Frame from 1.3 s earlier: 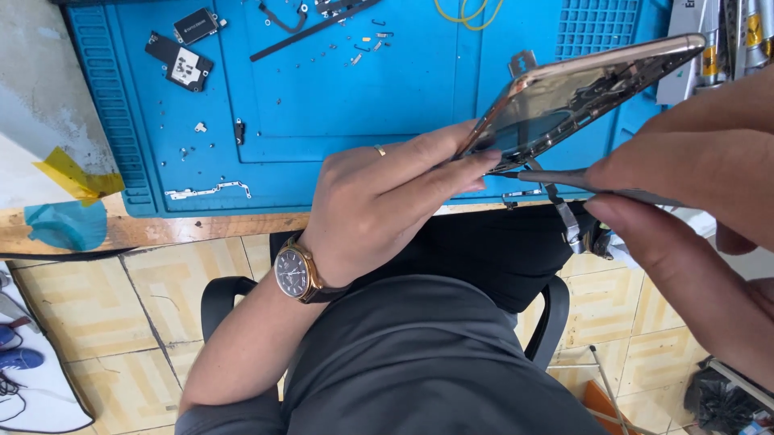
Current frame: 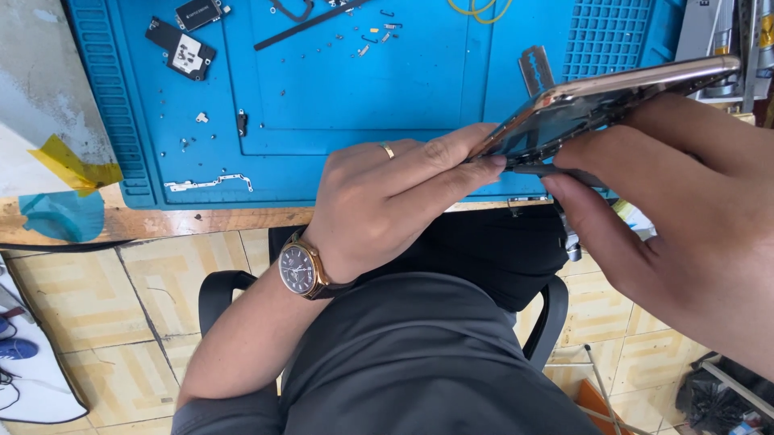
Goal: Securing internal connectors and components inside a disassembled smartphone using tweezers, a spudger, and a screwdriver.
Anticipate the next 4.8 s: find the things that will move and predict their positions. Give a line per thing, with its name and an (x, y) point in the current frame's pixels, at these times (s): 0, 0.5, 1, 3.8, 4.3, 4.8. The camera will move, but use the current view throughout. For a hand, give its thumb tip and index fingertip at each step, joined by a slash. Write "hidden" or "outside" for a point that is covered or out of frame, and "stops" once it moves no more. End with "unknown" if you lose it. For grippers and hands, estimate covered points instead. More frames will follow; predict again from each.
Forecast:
opened smartphone housing: (593, 111) (593, 113) (594, 110) (501, 85) stops
metal tweezers: (578, 175) (576, 177) (553, 176) hidden hidden hidden
left hand: (478, 173)/(496, 166) (477, 173)/(495, 165) (473, 171)/(495, 169) (406, 134)/(444, 97) (280, 138)/(270, 124) (398, 168)/(419, 165)
right hand: (557, 202)/(562, 152) (557, 203)/(556, 155) (554, 186)/(599, 198) unknown

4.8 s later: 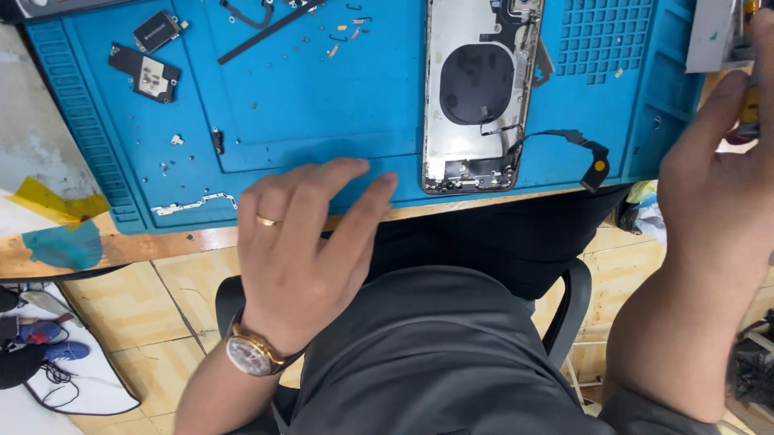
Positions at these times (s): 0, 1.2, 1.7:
silver and yellow screwdriver: (750, 111) (719, 162) (600, 191)
left hand: (368, 186)/(390, 180) (457, 185)/(454, 154) (494, 196)/(486, 164)
right hand: (715, 92)/(751, 41) (687, 216)/(671, 203) (645, 180)/(671, 152)

